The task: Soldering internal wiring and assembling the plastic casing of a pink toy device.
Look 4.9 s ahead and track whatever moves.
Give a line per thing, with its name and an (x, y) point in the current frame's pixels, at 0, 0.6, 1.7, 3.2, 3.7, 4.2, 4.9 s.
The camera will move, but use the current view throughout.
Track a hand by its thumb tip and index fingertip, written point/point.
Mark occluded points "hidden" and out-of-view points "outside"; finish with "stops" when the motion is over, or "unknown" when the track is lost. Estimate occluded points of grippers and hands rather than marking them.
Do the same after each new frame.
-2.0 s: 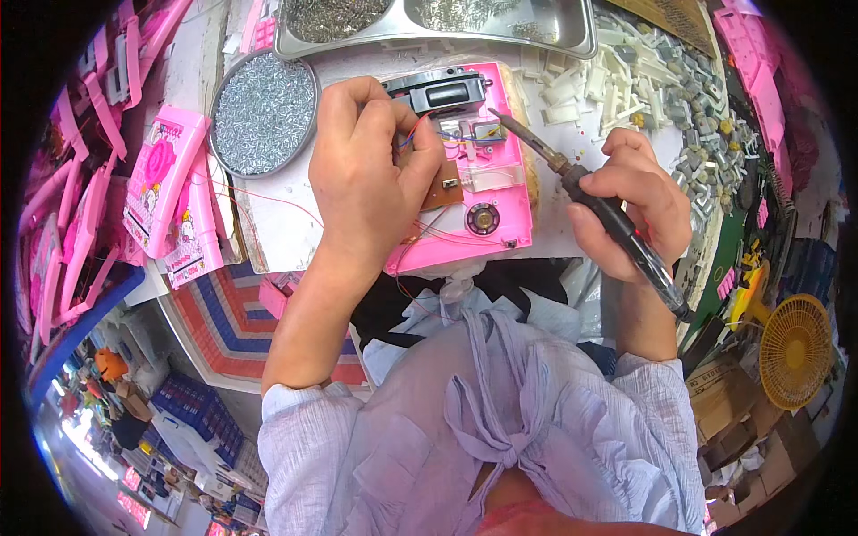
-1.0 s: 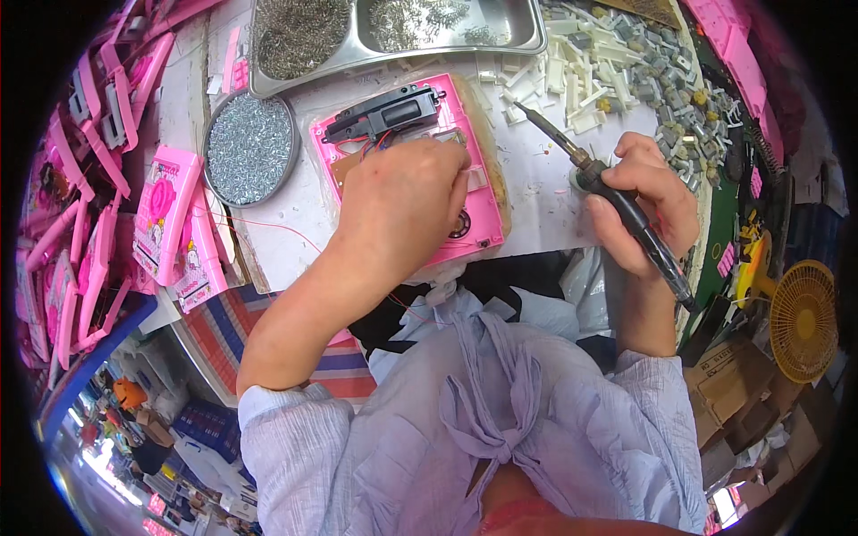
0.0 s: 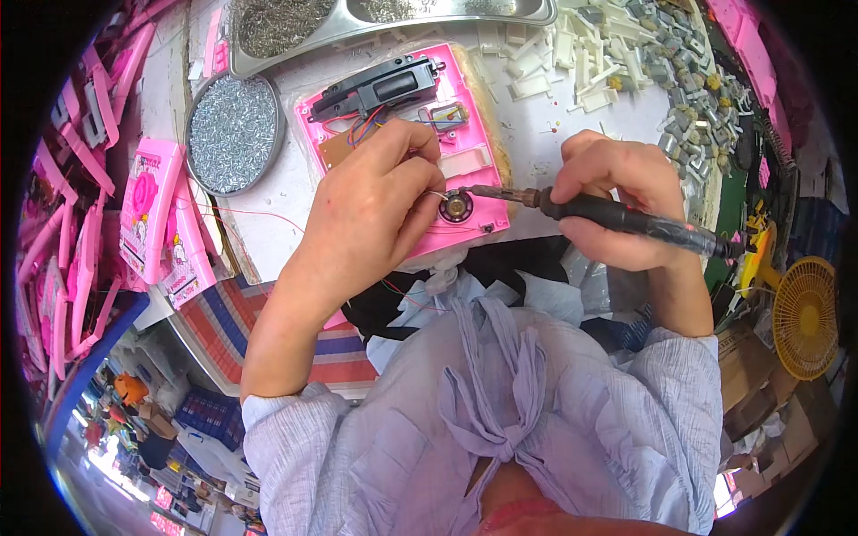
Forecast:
black soldering iron: (597, 210) (582, 198) (629, 182) (748, 224) (798, 231) hidden hidden
left hand: (432, 200)/(428, 187) (430, 199)/(433, 184) (433, 186)/(432, 175) (418, 195)/(421, 183) (417, 196)/(419, 182) (412, 216)/(425, 189) (427, 146)/(431, 110)
right hand: (568, 223)/(559, 189) (550, 218)/(540, 181) (621, 198)/(619, 157) (738, 212)/(742, 188) (795, 189)/(797, 189) (651, 165)/(649, 148) (461, 121)/(482, 115)

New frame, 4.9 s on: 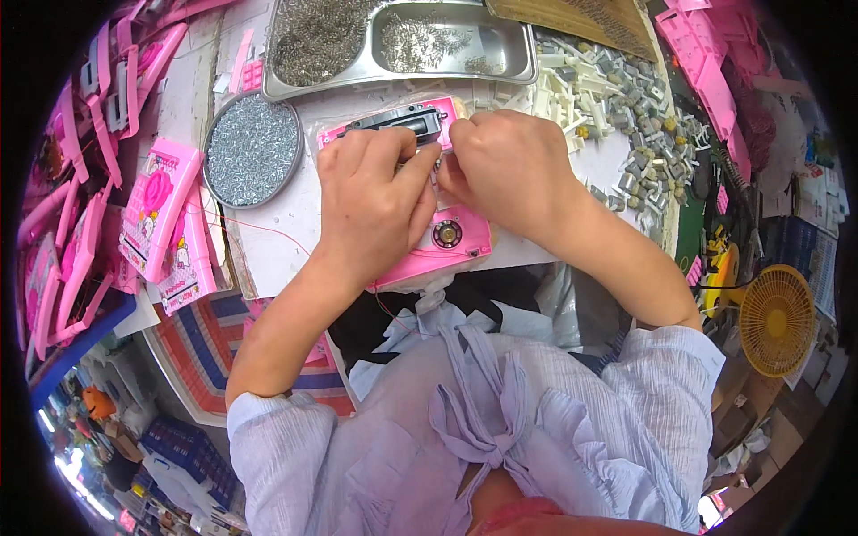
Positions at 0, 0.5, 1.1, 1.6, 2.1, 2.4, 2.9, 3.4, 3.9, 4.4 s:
pink toy housing with electronics: (422, 208) (422, 208) (424, 198) (432, 192) (425, 271) stops
pink plastic back cover: hidden hidden hidden (791, 98) (411, 109) (411, 180) (401, 190) stops
left hand: (426, 182)/(432, 151) (425, 186)/(434, 157) (417, 151)/(417, 123) (440, 136)/(441, 100) (363, 138)/(378, 109) (386, 211)/(327, 139) (371, 237)/(323, 184) (290, 183)/(284, 166) (256, 158)/(244, 171) (345, 152)/(321, 164)
right hand: (454, 163)/(472, 159) (456, 160)/(472, 156) (635, 29)/(639, 21) unknown

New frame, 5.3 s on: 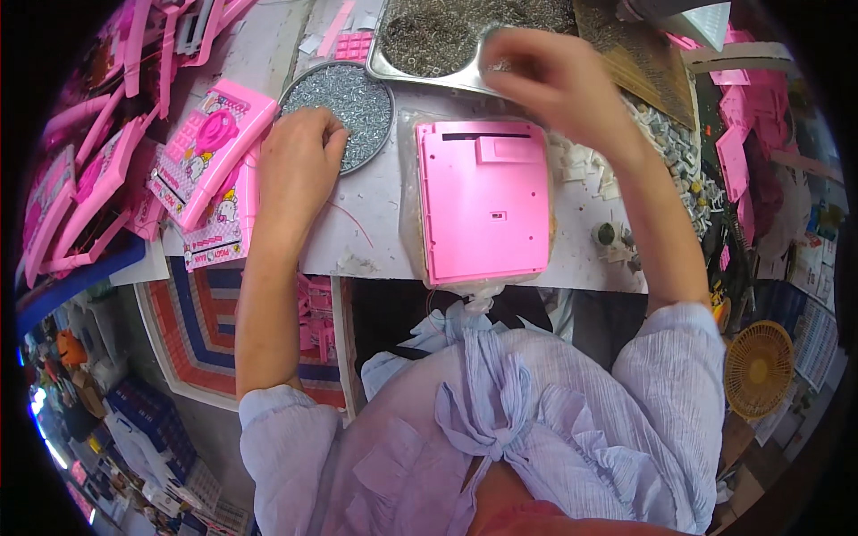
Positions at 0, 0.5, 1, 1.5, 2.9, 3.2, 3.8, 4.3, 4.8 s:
gray electric screwdriver: hidden hidden hidden hidden (725, 293) (712, 273) (703, 310) (654, 356) (657, 305)
left hand: (339, 131)/(326, 130) (486, 205)/(484, 200) (521, 198)/(518, 193) (341, 132)/(327, 130) (500, 267)/(502, 261) (430, 172)/(419, 141) (332, 115)/(323, 115) (491, 247)/(484, 241) (494, 246)/(484, 241)
right hand: (489, 81)/(487, 72) (331, 99)/(342, 83) (562, 159)/(570, 152) (524, 249)/(524, 229) (678, 335)/(669, 249) (681, 300)/(674, 226) (655, 333)/(654, 277) (569, 331)/(591, 318) (567, 292)/(581, 270)

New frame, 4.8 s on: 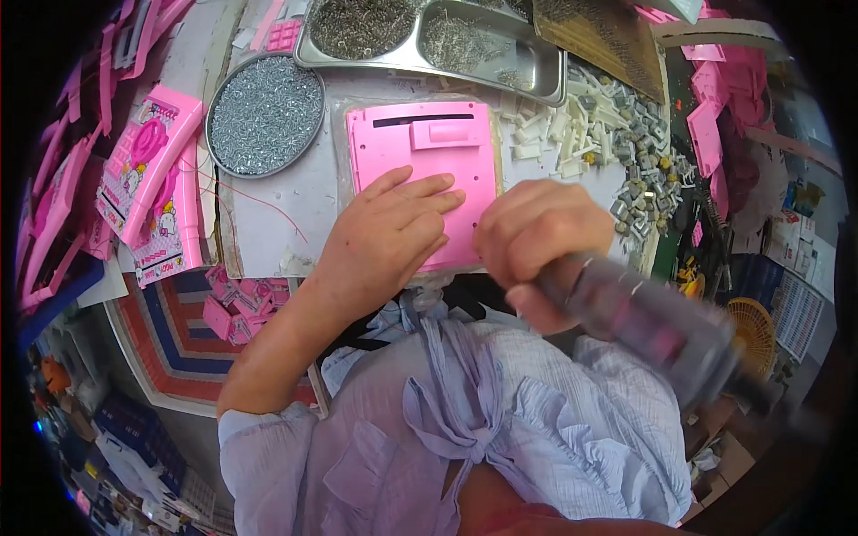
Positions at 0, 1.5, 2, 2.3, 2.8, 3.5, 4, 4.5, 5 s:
gray electric screwdriver: (623, 311) (637, 201) outside (482, 9) (487, 53) (514, 319) (512, 296) (472, 275) (468, 220)
left hand: (443, 238)/(431, 233) (410, 228)/(406, 218) (395, 234)/(379, 235) (418, 241)/(393, 253) (412, 243)/(397, 240) (381, 237)/(365, 227) (276, 114)/(266, 114) (269, 105)/(264, 105) (292, 131)/(275, 148)
right hand: (515, 297)/(533, 269) (563, 333)/(543, 206) (366, 45)/(367, 24) (326, 82)/(362, 63) (324, 129)/(357, 92) (415, 366)/(411, 234) (347, 291)/(358, 270) (329, 306)/(353, 241) (320, 272)/(342, 219)

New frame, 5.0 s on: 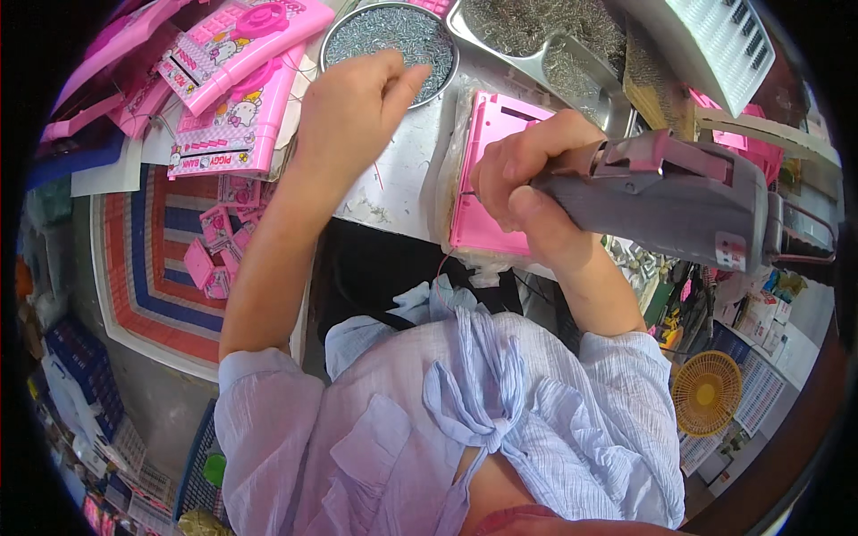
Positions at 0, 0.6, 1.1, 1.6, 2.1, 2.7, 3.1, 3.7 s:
gray electric screwdriver: (643, 194) (602, 117) (622, 155) (739, 166) (662, 156) (683, 178) stops
left hand: (423, 79)/(393, 88) (668, 194)/(657, 200) (652, 207)/(637, 231) (763, 208)/(778, 198) (441, 199)/(439, 186) (456, 194)/(462, 182) (453, 192)/(453, 183) (455, 202)/(456, 187)
right hand: (500, 196)/(518, 162) (494, 150)/(488, 87) (515, 163)/(508, 85) (539, 150)/(554, 131) (521, 151)/(533, 135) (560, 158)/(562, 136) (554, 161)/(559, 135) (562, 165)/(561, 141)

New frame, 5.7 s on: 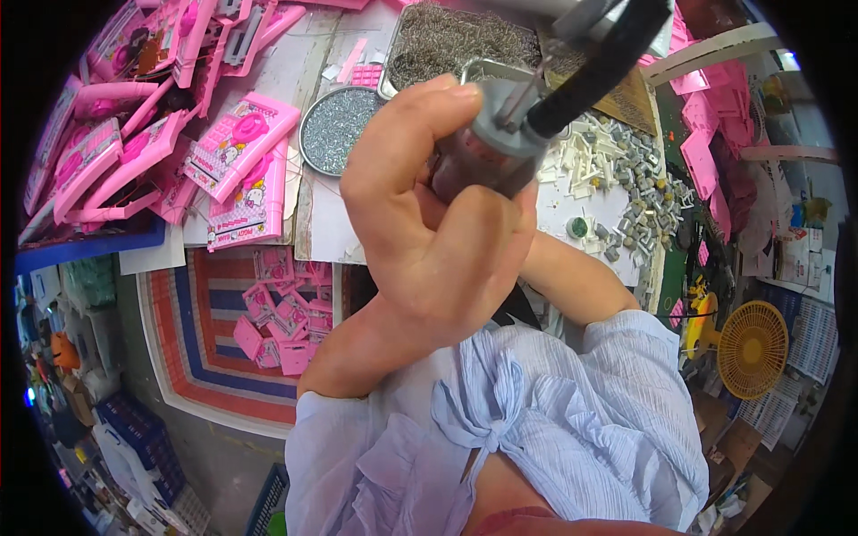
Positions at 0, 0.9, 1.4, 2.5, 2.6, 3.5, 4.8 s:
pink plastic back cover: (435, 215) (435, 215) (435, 215) (435, 215) (435, 215) (435, 215) (368, 269)
gray electric screwdriver: (485, 147) (572, 123) (536, 117) (545, 211) (553, 224) (696, 179) (706, 216)
left hand: (525, 185)/(494, 208) (436, 249)/(419, 247) (397, 228)/(387, 224) (441, 259)/(434, 246) (445, 269)/(436, 236) (476, 255)/(497, 214) (321, 266)/(298, 248)
right hand: (400, 185)/(396, 156) (470, 164)/(460, 146) (427, 163)/(435, 150) (471, 243)/(470, 212) (474, 254)/(472, 221) (643, 166)/(626, 153) (711, 222)/(698, 191)

